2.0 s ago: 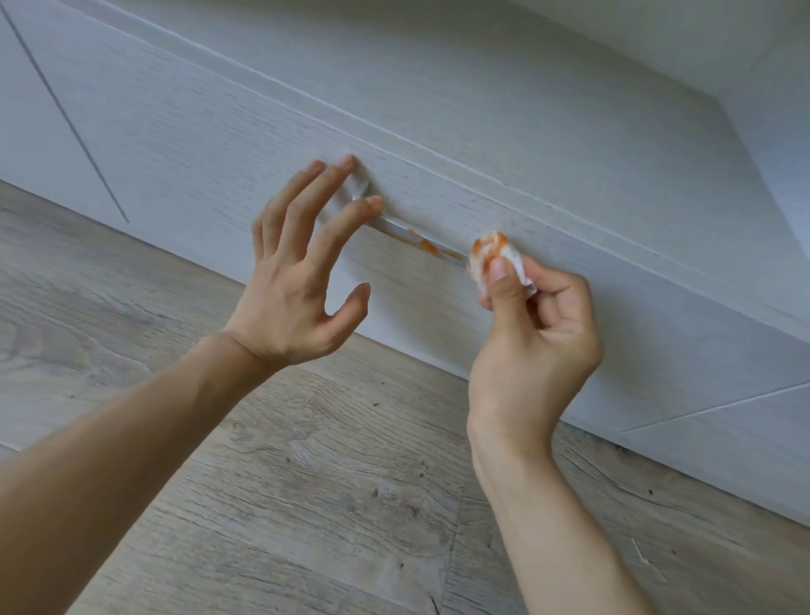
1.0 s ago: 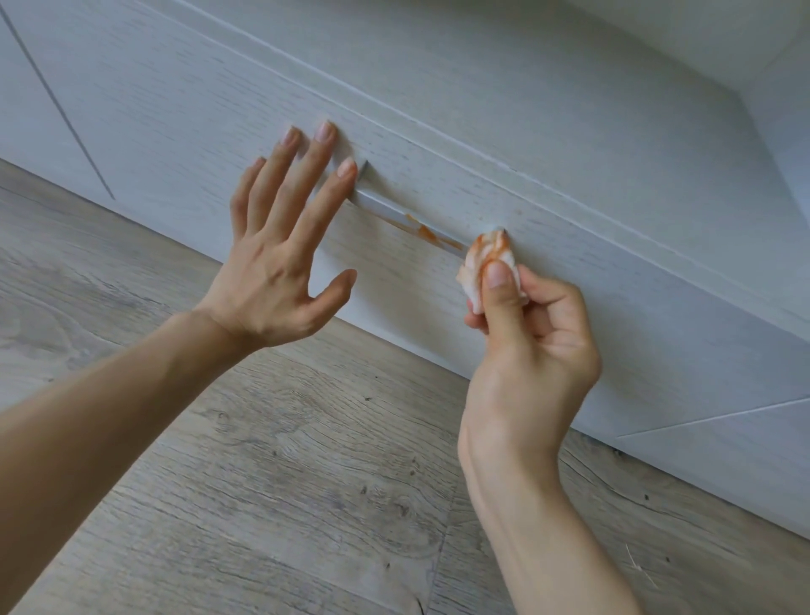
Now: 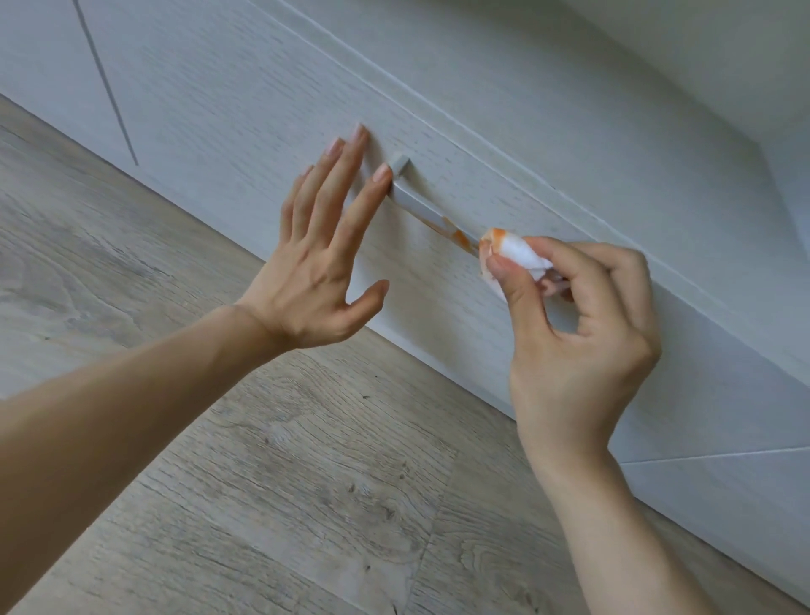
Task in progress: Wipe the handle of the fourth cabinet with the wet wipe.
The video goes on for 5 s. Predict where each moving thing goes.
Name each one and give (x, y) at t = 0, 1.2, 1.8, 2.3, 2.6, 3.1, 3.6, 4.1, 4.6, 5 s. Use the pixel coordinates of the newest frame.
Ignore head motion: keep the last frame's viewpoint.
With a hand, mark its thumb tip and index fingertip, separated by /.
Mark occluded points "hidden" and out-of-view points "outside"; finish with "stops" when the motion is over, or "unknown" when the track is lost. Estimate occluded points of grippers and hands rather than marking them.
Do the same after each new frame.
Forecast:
crumpled white wet wipe with orange stains: (510, 256) (470, 233) (445, 217) (436, 213) (488, 219) (414, 195) (402, 186) (419, 154) (391, 171) (437, 205)
left hand: (394, 265)/(387, 148) (411, 256)/(380, 152) (410, 260)/(380, 152) (402, 267)/(390, 156) (396, 257)/(367, 147) (392, 253)/(372, 153) (392, 249)/(371, 152) (386, 246)/(365, 151) (365, 249)/(327, 146) (372, 250)/(340, 149)
right hand: (511, 248)/(524, 241) (474, 208)/(472, 208) (444, 201)/(449, 191) (439, 196)/(442, 193) (483, 210)/(499, 190) (413, 177)/(418, 181) (394, 164)/(406, 166) (408, 126)/(418, 121) (386, 148)/(401, 180) (434, 182)/(442, 187)

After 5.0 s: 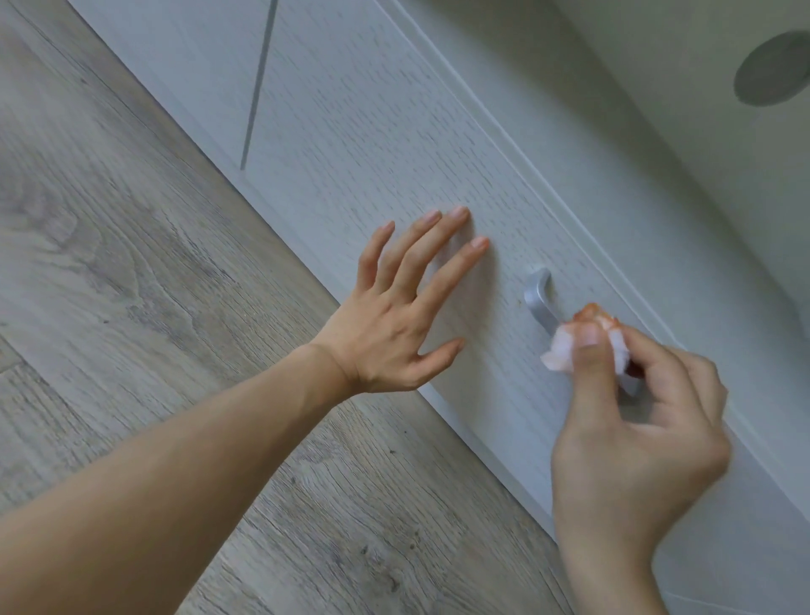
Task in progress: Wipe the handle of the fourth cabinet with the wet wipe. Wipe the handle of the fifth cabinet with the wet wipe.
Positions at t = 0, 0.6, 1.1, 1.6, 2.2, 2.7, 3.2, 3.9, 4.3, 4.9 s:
crumpled white wet wipe with orange stains: (589, 339) (662, 436) (640, 392) (607, 402) (589, 200) hidden hidden hidden hidden hidden
left hand: (467, 330)/(471, 233) (498, 352)/(519, 250) (493, 350)/(514, 248) (496, 354)/(526, 251) (372, 250)/(435, 166) unknown
right hand: (599, 323)/(593, 320) (665, 432)/(667, 418) (645, 397)/(650, 377) (621, 396)/(617, 376) (596, 187)/(604, 168) unknown

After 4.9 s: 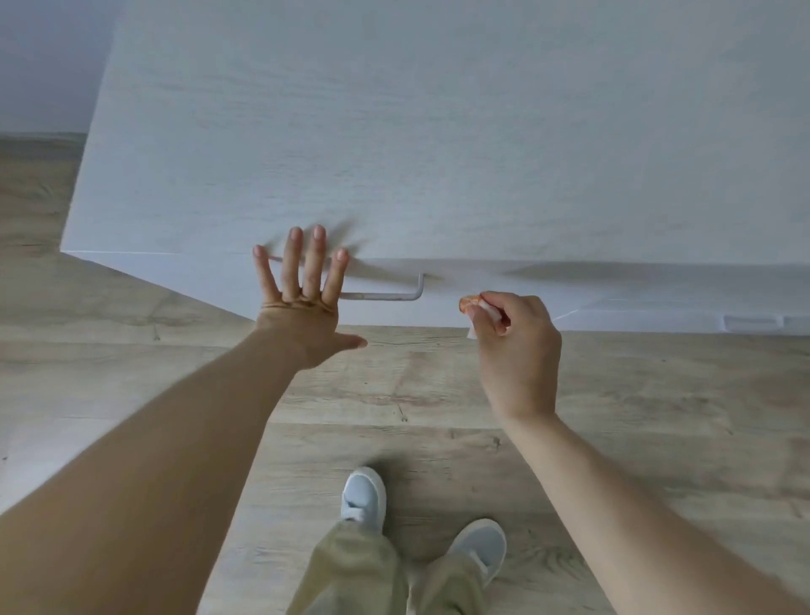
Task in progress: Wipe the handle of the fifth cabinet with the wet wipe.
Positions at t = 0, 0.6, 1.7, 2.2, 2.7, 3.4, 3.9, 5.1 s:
crumpled white wet wipe with orange stains: (477, 311) (444, 288) (434, 313) (420, 290) (413, 294) (409, 293) (418, 298) (383, 297)
left hand: (377, 326)/(316, 238) (362, 273)/(309, 238) (365, 266)/(300, 242) stops
right hand: (478, 306)/(471, 301) (448, 289)/(454, 281) (436, 306)/(431, 305) (423, 294)/(429, 279) (414, 293)/(416, 282) (413, 297)/(417, 280) (427, 294)/(414, 296) (387, 296)/(381, 290)

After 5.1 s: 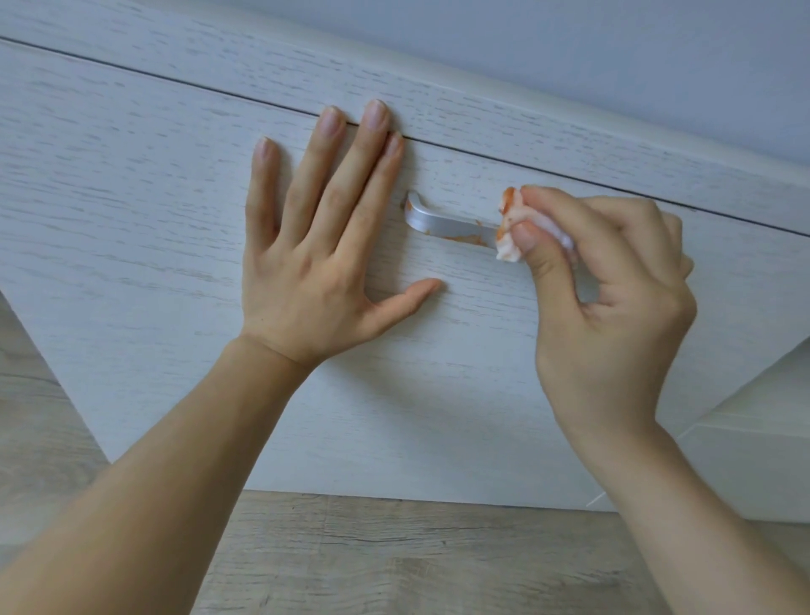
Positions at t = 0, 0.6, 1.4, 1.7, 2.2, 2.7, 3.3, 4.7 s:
crumpled white wet wipe with orange stains: (523, 223) (518, 211) (527, 180) (458, 214) (454, 224) (432, 206) (415, 214) (443, 219)
left hand: (433, 256)/(371, 123) (434, 257)/(375, 123) (434, 257)/(377, 125) (431, 255)/(377, 124) (414, 250)/(348, 121) (412, 248)/(334, 120) (409, 245)/(333, 120) (404, 242)/(335, 119)
right hand: (530, 223)/(533, 188) (508, 208)/(516, 189) (522, 175)/(505, 174) (469, 202)/(455, 191) (479, 204)/(462, 203) (448, 193)/(448, 168) (429, 204)/(420, 195) (414, 190)/(423, 204)

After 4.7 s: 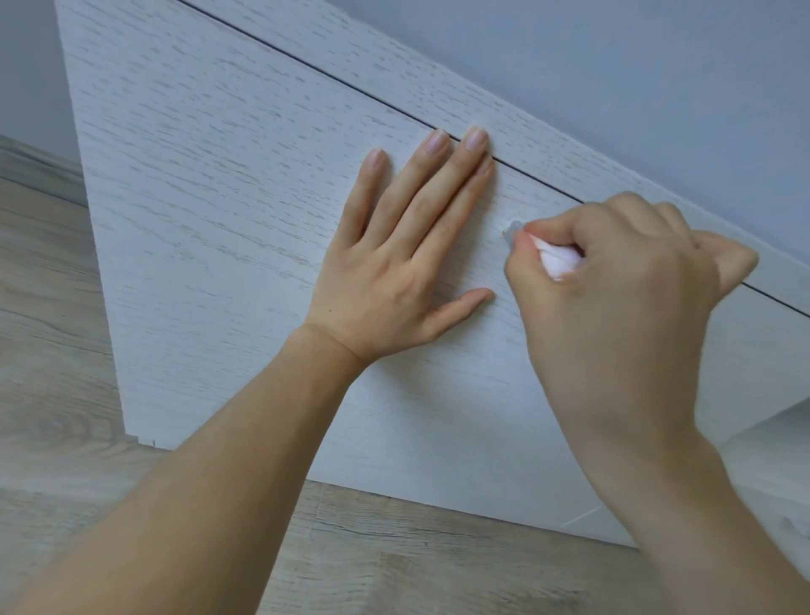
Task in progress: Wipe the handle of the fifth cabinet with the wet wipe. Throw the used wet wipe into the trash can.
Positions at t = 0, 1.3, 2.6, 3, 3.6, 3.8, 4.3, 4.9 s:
crumpled white wet wipe with orange stains: (552, 255) (606, 279) outside hidden hidden hidden hidden outside
left hand: (488, 262)/(463, 145) (490, 265)/(457, 144) (626, 191)/(611, 28) unknown
right hand: (532, 225)/(535, 238) (617, 271)/(607, 265) outside unknown

